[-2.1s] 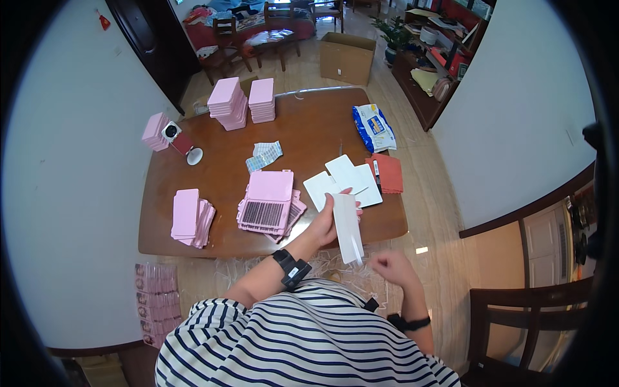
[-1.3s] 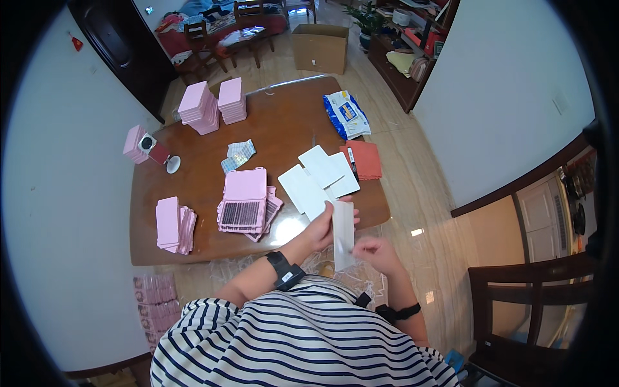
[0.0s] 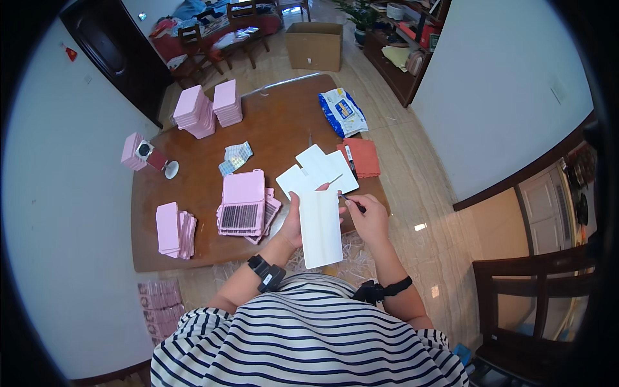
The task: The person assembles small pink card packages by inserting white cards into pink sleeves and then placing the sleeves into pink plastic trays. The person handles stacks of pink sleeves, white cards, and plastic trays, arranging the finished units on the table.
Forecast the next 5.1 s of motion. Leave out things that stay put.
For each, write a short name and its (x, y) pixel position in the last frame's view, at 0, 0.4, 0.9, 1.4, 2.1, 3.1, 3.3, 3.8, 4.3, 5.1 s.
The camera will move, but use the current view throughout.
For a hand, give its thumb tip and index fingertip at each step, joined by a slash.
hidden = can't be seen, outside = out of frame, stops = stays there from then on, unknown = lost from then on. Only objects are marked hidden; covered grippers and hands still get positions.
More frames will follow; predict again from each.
white-backed pink eyelash card: (320, 228) (314, 232) (296, 222) (281, 213) (253, 205) (275, 194) (266, 191) (262, 190) (257, 192) (245, 194)
dark metal tweezers: (354, 203) (349, 206) (342, 206) (319, 205) (291, 204) (304, 199) (297, 196) (295, 191) (291, 191) (281, 189)
right hand: (351, 203)/(352, 201) (344, 204)/(346, 203) (339, 207)/(340, 205) (350, 248)/(354, 245) (280, 206)/(283, 204) (295, 198)/(297, 199) (288, 196)/(289, 197) (284, 192)/(286, 195) (280, 192)/(282, 194) (269, 192)/(274, 190)

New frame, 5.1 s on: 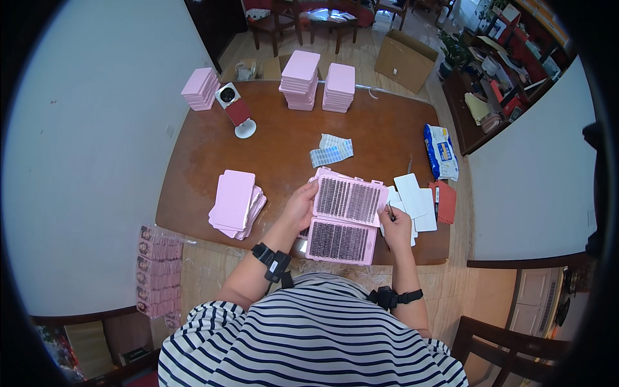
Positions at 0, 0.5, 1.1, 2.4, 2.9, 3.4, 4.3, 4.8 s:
pink hinged plastic case: (344, 221) (346, 221) (347, 218) (344, 231) (340, 233) (302, 220) (241, 197) (240, 201)
white-backed pink eyelash card: (398, 218) (398, 218) (398, 218) (398, 218) (398, 218) (398, 218) (398, 226) (388, 210)
dark metal tweezers: (391, 213) (389, 214) (374, 217) (390, 224) (371, 220) (308, 211) (424, 217) (413, 232)
left hand: (316, 183)/(328, 179) (317, 184)/(329, 180) (323, 188)/(332, 183) (323, 220)/(327, 214) (323, 219)/(322, 214) (289, 218)/(289, 208) (221, 212)/(227, 197) (353, 189)/(361, 171)
right hand: (379, 210)/(380, 208) (380, 211)/(380, 210) (377, 220)/(383, 204) (377, 227)/(373, 229) (360, 225)/(363, 211) (300, 211)/(298, 199) (419, 209)/(415, 215) (400, 230)/(403, 239)

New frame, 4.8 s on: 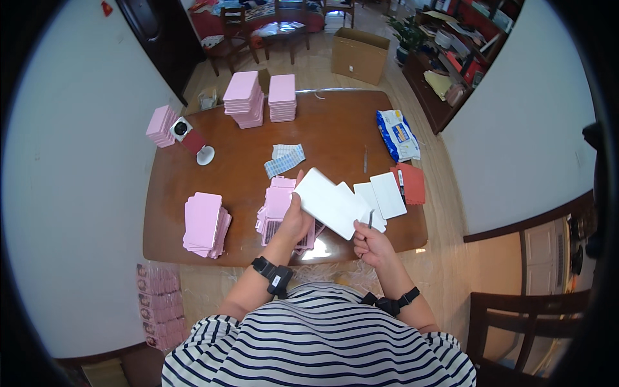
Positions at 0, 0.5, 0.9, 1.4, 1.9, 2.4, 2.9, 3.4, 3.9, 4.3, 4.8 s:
white-backed pink eyelash card: (329, 203) (372, 238) (372, 234) (391, 250) (391, 250) (382, 246) (381, 245) (372, 242) (324, 212) (284, 213) (261, 214)
dark metal tweezers: (370, 220) (389, 225) (397, 223) (407, 219) (409, 219) (406, 229) (403, 238) (377, 251) hidden hidden hidden
thin white adhesive backing strip: hidden hidden hidden hidden hidden (397, 240) (407, 278) hidden hidden hidden hidden
thin white adhesive backing strip: hidden hidden hidden hidden hidden hidden hidden (365, 252) (383, 247) (336, 184) (330, 178)
left hand: (291, 190)/(303, 172) (336, 196)/(372, 193) (331, 190)/(367, 188) (353, 200)/(389, 200) (351, 198)/(392, 199) (345, 196)/(383, 198) (349, 198)/(382, 201) (336, 200)/(370, 198) (354, 233)/(335, 183) (316, 226)/(293, 184) (292, 230)/(274, 190)
right hand: (356, 221)/(362, 229) (388, 225)/(386, 224) (395, 277)/(398, 276) (409, 221)/(409, 219) (411, 220)/(412, 219) (409, 246)/(409, 247) (404, 242)/(403, 240) (379, 253)/(379, 251) (385, 251)/(390, 247) (381, 269)/(385, 264) (343, 191)/(346, 186)

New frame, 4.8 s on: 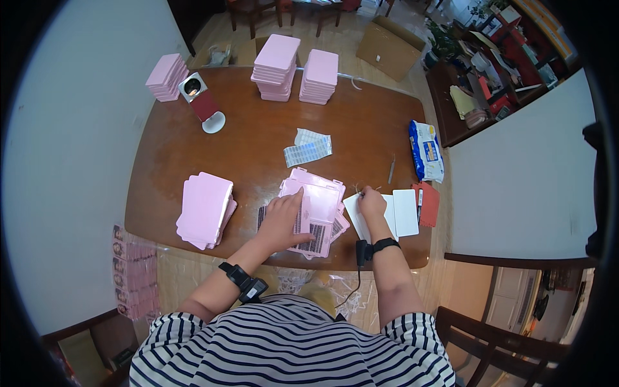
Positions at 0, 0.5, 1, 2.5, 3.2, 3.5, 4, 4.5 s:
white-backed pink eyelash card: (283, 218) (307, 217) (356, 230) (327, 211) (326, 213) (326, 213) (327, 214) (325, 219)
pink hinged plastic case: (310, 215) (310, 215) (310, 215) (324, 233) (325, 232) (325, 233) stops
dark metal tweezers: hidden (371, 242) (385, 247) (378, 222) (378, 221) (378, 222) (378, 223) (376, 226)
left hand: (311, 238)/(300, 190) (335, 249)/(334, 201) (288, 189)/(282, 186) (285, 195)/(300, 191) (286, 196)/(302, 190) (288, 196)/(304, 192) (291, 201)/(304, 194) (297, 209)/(307, 201)
right hand: (362, 196)/(366, 191) (356, 247)/(354, 245) (380, 247)/(384, 240) (363, 221)/(362, 218) (365, 220)/(363, 218) (364, 220)/(362, 219) (364, 223)/(362, 221) (362, 226)/(361, 224)

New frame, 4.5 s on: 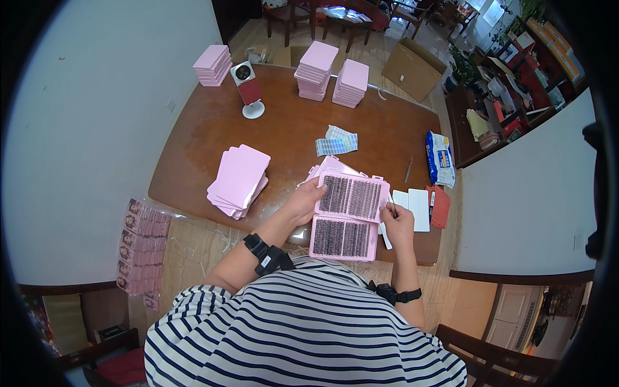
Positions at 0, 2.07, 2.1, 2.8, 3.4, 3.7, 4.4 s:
white-backed pink eyelash card: (350, 197) (332, 206) (330, 207) hidden hidden hidden hidden
pink hinged plastic case: (346, 217) (339, 226) (337, 227) (341, 216) (285, 181) (243, 175) (243, 182)
dark metal tweezers: (394, 209) (380, 211) (378, 211) (379, 199) (318, 190) (266, 188) (295, 172)
left hand: (327, 185)/(336, 179) (304, 177)/(330, 192) (307, 179)/(330, 194) (333, 225)/(342, 204) (286, 194)/(277, 171) (243, 190)/(230, 164) (233, 164)/(243, 173)
right hand: (382, 207)/(380, 207) (368, 216)/(364, 212) (365, 215)/(362, 213) (363, 201)/(358, 185) (303, 199)/(295, 190) (254, 194)/(260, 197) (277, 178)/(262, 186)

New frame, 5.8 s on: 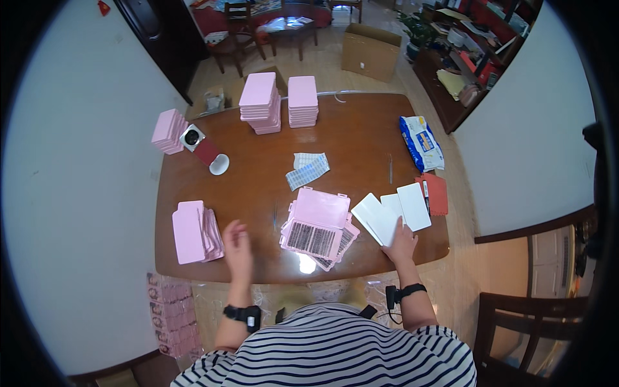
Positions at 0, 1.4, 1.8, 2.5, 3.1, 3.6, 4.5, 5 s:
white-backed eyelash card: (386, 222) (254, 255) (253, 248) (327, 257) (393, 265) (400, 260) (383, 247) (412, 271)
dark metal tweezers: (275, 215) (278, 217) (298, 220) (348, 225) (402, 232) (412, 257) (419, 241) (423, 233)
left hand: (243, 232)/(237, 223) (231, 238)/(250, 230) (230, 230)/(248, 223) (300, 225)/(324, 209) (366, 228)/(383, 214) (373, 223)/(389, 210) (351, 212)/(368, 197) (384, 230)/(404, 217)
right hand: (380, 250)/(403, 218) (274, 212)/(280, 208) (260, 265)/(265, 240) (348, 227)/(345, 224) (397, 231)/(392, 227) (405, 257)/(403, 257) (416, 281)/(417, 279) (418, 232)/(416, 228)

